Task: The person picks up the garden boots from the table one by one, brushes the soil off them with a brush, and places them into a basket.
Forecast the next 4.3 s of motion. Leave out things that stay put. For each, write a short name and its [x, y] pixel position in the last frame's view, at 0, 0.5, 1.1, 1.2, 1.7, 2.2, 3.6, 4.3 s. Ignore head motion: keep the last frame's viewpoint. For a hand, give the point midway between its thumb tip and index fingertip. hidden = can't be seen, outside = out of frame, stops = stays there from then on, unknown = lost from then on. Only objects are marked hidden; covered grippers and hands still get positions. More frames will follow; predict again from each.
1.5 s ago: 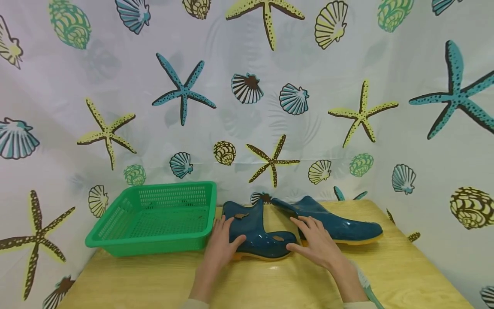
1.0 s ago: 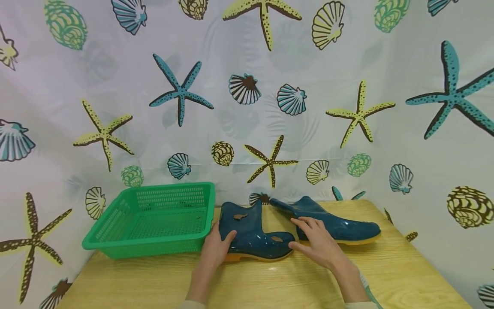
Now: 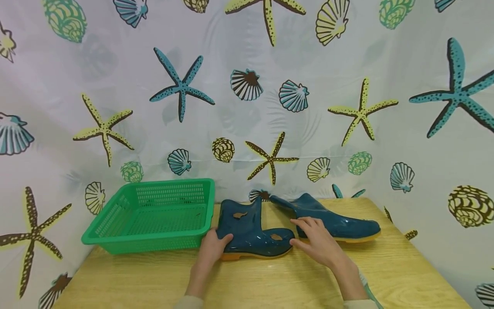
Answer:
pale green scrub brush: [366, 288] [366, 288] [366, 288] [366, 288] [366, 288] [366, 288] [360, 290] [356, 291]
larger brown soil clump: [239, 215] [239, 215] [239, 211] [240, 210] [242, 210] hidden [236, 197] [236, 198]
left hand: [226, 227] [228, 228] [230, 228] [231, 228] [232, 227] [232, 224] [231, 213] [231, 213]
right hand: [290, 227] [296, 229] [323, 247] [327, 251] [349, 264] [366, 283] [372, 300] [365, 298]

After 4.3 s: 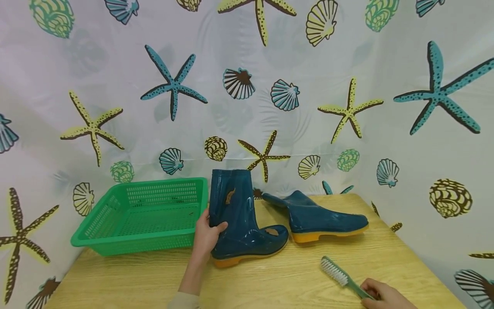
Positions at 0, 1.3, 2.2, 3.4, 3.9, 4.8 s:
pale green scrub brush: [347, 281] [345, 271] [330, 250] [273, 217] [258, 206] [258, 199]
larger brown soil clump: [230, 197] [227, 198] [228, 199] [229, 202] [228, 204] [229, 211]
right hand: [355, 289] [348, 268] [336, 250] [285, 219] [270, 209] [270, 200]

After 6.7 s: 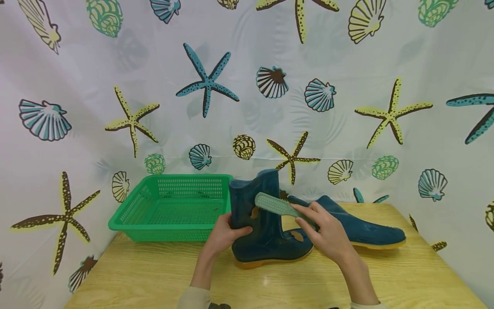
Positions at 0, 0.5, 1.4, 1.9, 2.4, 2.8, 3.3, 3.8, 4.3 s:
pale green scrub brush: [287, 210] [287, 214] [286, 216] [292, 216] [288, 217] [293, 227] [301, 218] [310, 216] [317, 215]
larger brown soil clump: [255, 212] [254, 212] [258, 215] [260, 216] [273, 293] stops
right hand: [293, 210] [293, 213] [292, 215] [298, 216] [294, 217] [298, 224] [306, 219] [314, 216] [322, 214]

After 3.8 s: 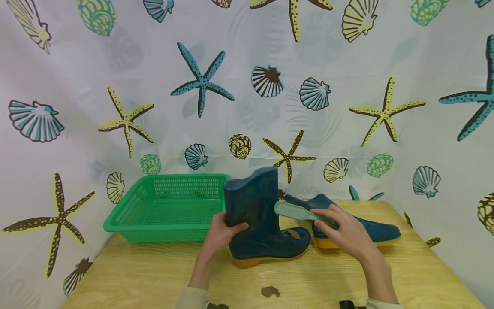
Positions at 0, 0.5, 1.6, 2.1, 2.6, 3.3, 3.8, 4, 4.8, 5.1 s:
pale green scrub brush: [306, 215] [313, 214] [314, 219] [312, 225] [312, 227] [311, 228] [310, 228] [312, 225] [311, 226] [310, 229]
right hand: [310, 214] [317, 213] [317, 219] [314, 225] [313, 227] stops

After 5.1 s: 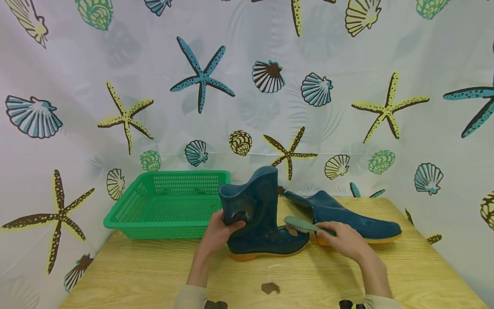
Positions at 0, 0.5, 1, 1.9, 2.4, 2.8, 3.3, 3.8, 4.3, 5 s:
pale green scrub brush: [311, 227] [315, 229] [312, 225] [308, 226] [317, 231] [311, 227] [320, 231] [320, 231] [316, 227] [323, 229]
right hand: [312, 226] [318, 228] [313, 225] [310, 224] [319, 230] [313, 226] [322, 230] [322, 231] [319, 227] [326, 229]

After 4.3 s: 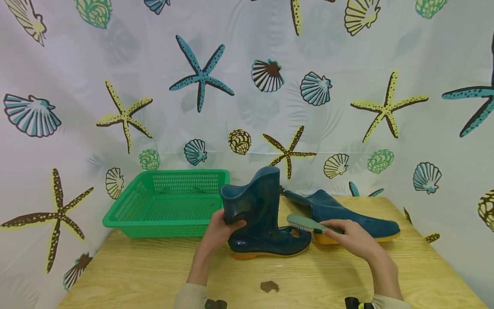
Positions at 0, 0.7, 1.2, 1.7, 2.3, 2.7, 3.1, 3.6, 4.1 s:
pale green scrub brush: [315, 226] [322, 228] [322, 235] [318, 221] [308, 206] [309, 210] [308, 213] [301, 216] [309, 205]
smaller brown soil clump: [295, 233] [296, 234] [297, 238] [300, 257] [306, 256] stops
left hand: [248, 212] [247, 212] [248, 212] [248, 212] [247, 211] [242, 205] [233, 194] [233, 193] [227, 197]
right hand: [318, 226] [325, 228] [325, 233] [320, 220] [312, 207] [314, 211] [312, 213] [307, 216] [314, 206]

